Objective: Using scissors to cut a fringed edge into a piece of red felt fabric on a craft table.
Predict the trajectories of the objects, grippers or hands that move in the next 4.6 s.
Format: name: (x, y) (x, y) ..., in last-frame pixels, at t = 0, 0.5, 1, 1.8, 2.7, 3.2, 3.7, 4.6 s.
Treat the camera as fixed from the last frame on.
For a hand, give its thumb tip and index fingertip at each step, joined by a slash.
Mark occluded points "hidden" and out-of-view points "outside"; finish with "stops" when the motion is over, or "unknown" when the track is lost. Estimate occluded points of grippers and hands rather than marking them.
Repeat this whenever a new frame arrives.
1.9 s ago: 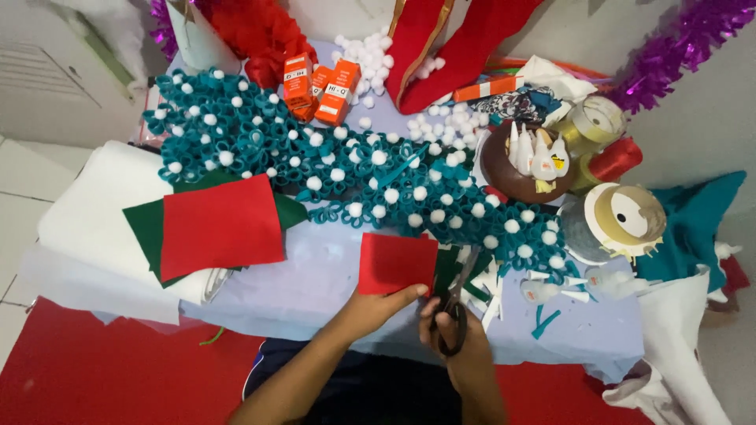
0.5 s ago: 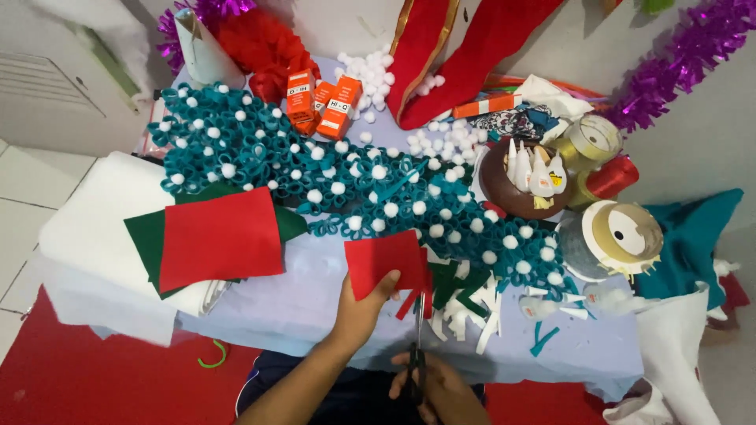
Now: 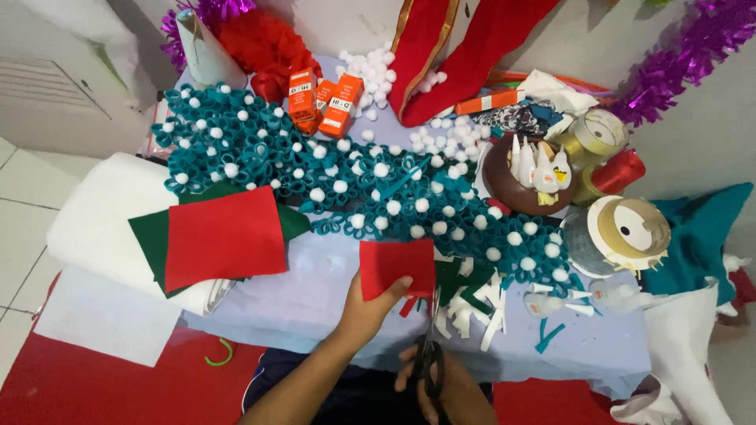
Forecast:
small red felt piece: (397, 267) (393, 268) (400, 273) (409, 277) (402, 274) (402, 273) (401, 272) (408, 282)
left hand: (409, 280)/(402, 258) (404, 276)/(404, 260) (410, 286)/(411, 278) (416, 291)/(415, 275) (415, 293)/(411, 275) (416, 291)/(415, 283) (415, 292)/(412, 271) (422, 303)/(420, 278)
right hand: (452, 364)/(404, 360) (420, 368)/(395, 367) (419, 369)/(404, 364) (422, 365)/(409, 360) (424, 360)/(411, 360) (423, 357)/(414, 363) stops

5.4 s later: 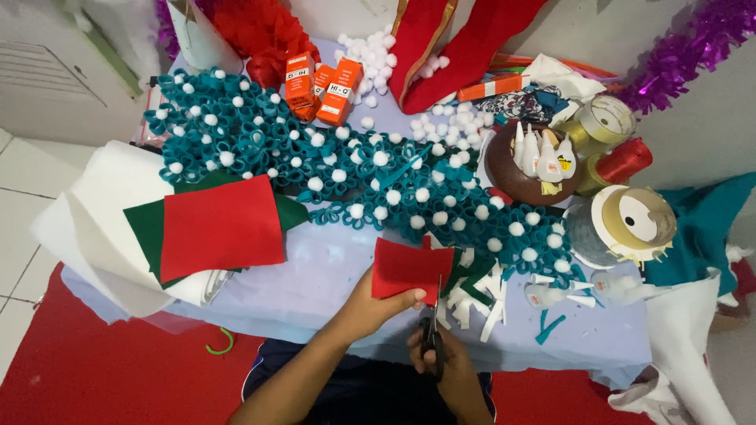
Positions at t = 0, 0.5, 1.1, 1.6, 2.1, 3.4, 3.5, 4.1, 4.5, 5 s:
left hand: (423, 293)/(422, 272) (426, 300)/(426, 273) (426, 300)/(427, 275) (426, 300)/(428, 286) (429, 299)/(430, 288) (428, 304)/(427, 296) (428, 303)/(426, 298) (426, 297)/(426, 284) (427, 296)/(427, 284) (427, 295)/(427, 277)
right hand: (427, 344)/(411, 345) (431, 341)/(415, 344) (432, 343)/(414, 344) (436, 338)/(420, 336) (442, 335)/(417, 334) (446, 331)/(422, 335) (446, 332)/(421, 335) (441, 333)/(417, 338) (440, 331)/(418, 335) (435, 326)/(417, 335)

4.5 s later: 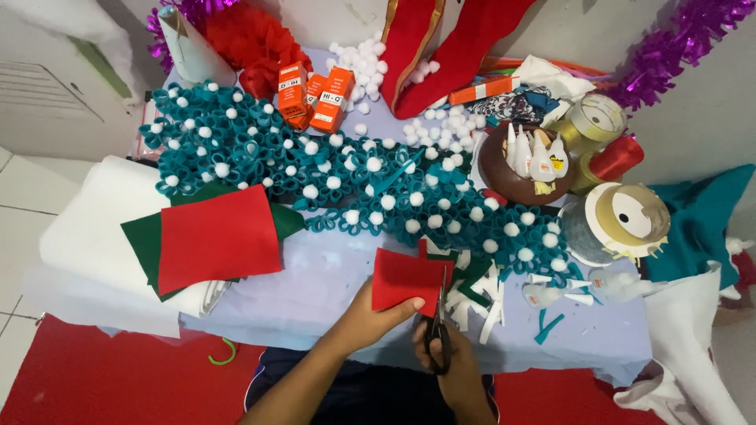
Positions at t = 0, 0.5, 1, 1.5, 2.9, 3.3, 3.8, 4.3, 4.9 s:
black-handled scissors: (437, 318) (436, 313) (441, 316) (443, 313) (420, 328) (419, 326) (418, 328) (421, 319) (426, 317)
small red felt piece: (410, 281) (408, 279) (411, 282) (411, 282) (394, 264) (393, 264) (394, 264) (399, 265) (405, 272)
left hand: (422, 300)/(422, 288) (422, 299)/(423, 281) (425, 303)/(427, 288) (425, 303)/(429, 286) (409, 281)/(407, 263) (409, 279)/(407, 261) (411, 278)/(407, 259) (415, 283)/(411, 267) (422, 293)/(417, 265)
right hand: (437, 335)/(416, 339) (432, 329)/(415, 339) (440, 331)/(420, 337) (443, 327)/(425, 339) (412, 345)/(401, 354) (414, 341)/(405, 357) (410, 343)/(405, 354) (412, 337)/(406, 348) (421, 338)/(407, 346)

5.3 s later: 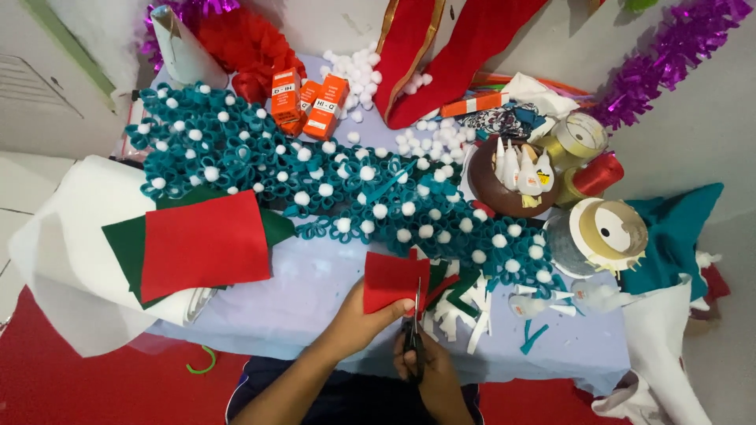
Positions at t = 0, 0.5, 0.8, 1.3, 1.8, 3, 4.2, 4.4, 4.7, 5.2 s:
black-handled scissors: (415, 325) (415, 325) (415, 326) (420, 327) (420, 324) (427, 326) (422, 346) (441, 342) (449, 338) (420, 380)
small red felt piece: (396, 281) (396, 280) (396, 283) (400, 287) (398, 289) (400, 292) (390, 282) (394, 288) (411, 319) (388, 276)
left hand: (412, 302)/(409, 278) (411, 302)/(407, 277) (413, 304)/(409, 278) (415, 311)/(415, 290) (416, 312)/(417, 292) (419, 318)/(418, 293) (405, 296)/(410, 288) (402, 302)/(410, 293) (407, 335)/(411, 334) (396, 283)/(401, 266)
right hand: (409, 344)/(397, 354) (404, 342)/(396, 351) (407, 346)/(397, 352) (412, 344)/(399, 346) (412, 343)/(400, 349) (423, 341)/(410, 355) (428, 360)/(399, 371) (460, 354)/(408, 371) (452, 352)/(427, 359) (442, 374)/(404, 381)

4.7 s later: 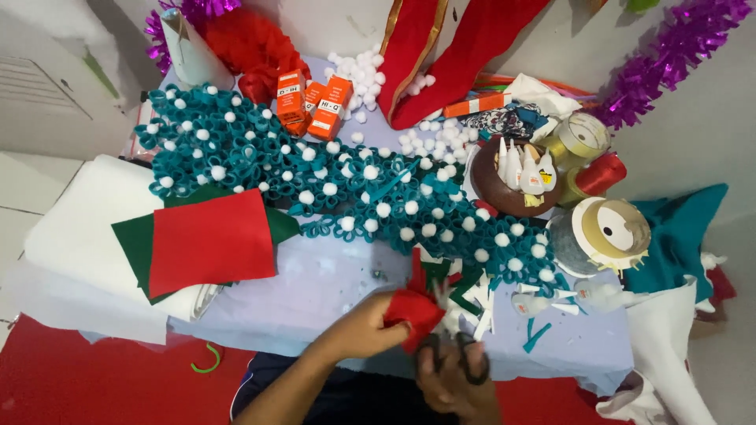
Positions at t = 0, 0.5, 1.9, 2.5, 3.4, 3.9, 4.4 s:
black-handled scissors: (451, 334) (422, 376) (425, 343) stops
small red felt piece: (413, 314) (391, 272) (402, 282) (401, 281) stops
left hand: (409, 330)/(413, 329) (399, 278)/(403, 262) (413, 297)/(406, 269) (409, 293)/(401, 266) stops
right hand: (454, 348)/(429, 355) (444, 369)/(407, 377) (421, 367)/(403, 367) (416, 365)/(403, 366) (422, 359)/(407, 368) stops

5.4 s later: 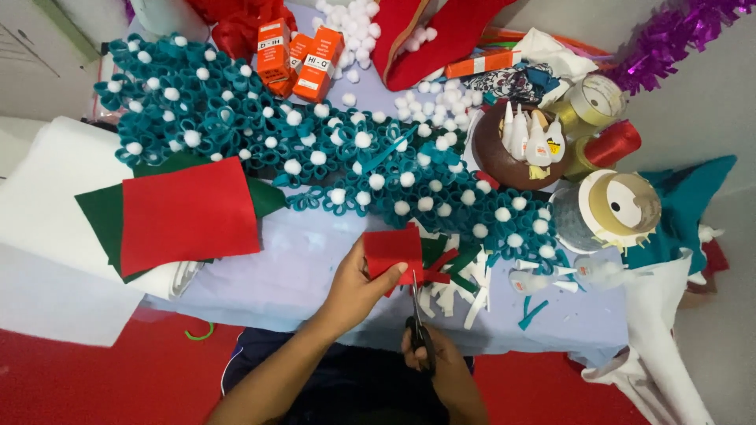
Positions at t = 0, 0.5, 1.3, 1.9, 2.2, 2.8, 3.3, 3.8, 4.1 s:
small red felt piece: (392, 254) (392, 253) (397, 259) (398, 260) (397, 261) (402, 266) stops
left hand: (403, 268)/(395, 241) (403, 267)/(394, 242) (406, 276)/(399, 245) (407, 278)/(400, 245) (407, 276)/(400, 245) (411, 287)/(407, 255) (411, 287)/(406, 256) (414, 293)/(411, 263) (412, 294)/(407, 259)

